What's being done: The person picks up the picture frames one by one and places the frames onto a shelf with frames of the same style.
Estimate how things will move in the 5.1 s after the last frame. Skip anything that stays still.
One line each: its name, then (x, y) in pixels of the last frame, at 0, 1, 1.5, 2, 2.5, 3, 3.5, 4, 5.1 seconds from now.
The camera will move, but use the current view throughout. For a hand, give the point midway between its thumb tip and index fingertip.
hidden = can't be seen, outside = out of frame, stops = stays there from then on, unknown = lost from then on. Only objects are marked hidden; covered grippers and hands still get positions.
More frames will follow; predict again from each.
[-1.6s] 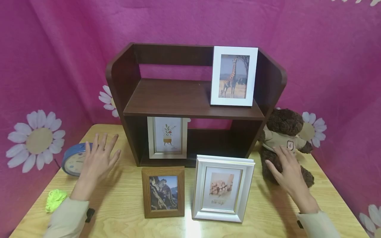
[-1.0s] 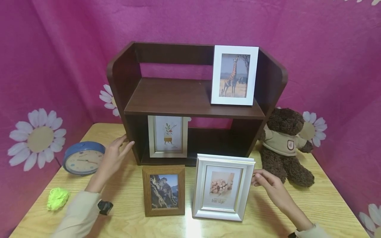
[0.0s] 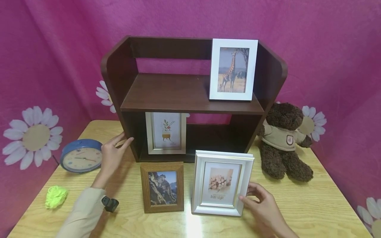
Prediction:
silver picture frame with flower print: (221, 183) (225, 175) (224, 161) (221, 150) (219, 142) (214, 139) (212, 137) stops
right hand: (241, 187) (248, 181) (246, 166) (242, 154) (238, 146) (234, 143) (231, 141) (232, 138) (231, 137)

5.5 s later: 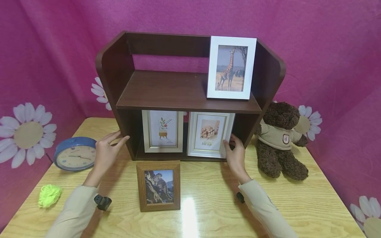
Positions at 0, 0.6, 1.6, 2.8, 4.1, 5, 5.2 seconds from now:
left hand: (131, 133) (131, 133) (131, 133) (136, 166) (146, 181) (145, 179) (144, 177)
right hand: (229, 136) (229, 137) (235, 145) (248, 141) stops

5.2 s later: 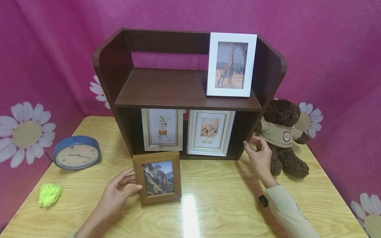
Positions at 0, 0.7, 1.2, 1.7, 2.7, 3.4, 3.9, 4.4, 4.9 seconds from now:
wooden picture frame with leopard photo: (158, 178) (151, 158) (149, 136) (143, 98) (165, 64) (169, 64) stops
left hand: (143, 176) (135, 157) (131, 135) (124, 101) (145, 66) (152, 64) stops

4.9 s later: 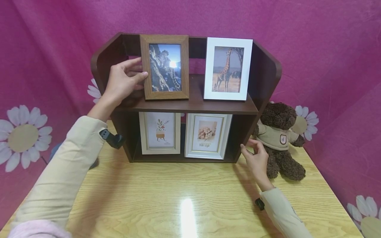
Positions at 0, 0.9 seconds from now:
left hand: (150, 68) (140, 90)

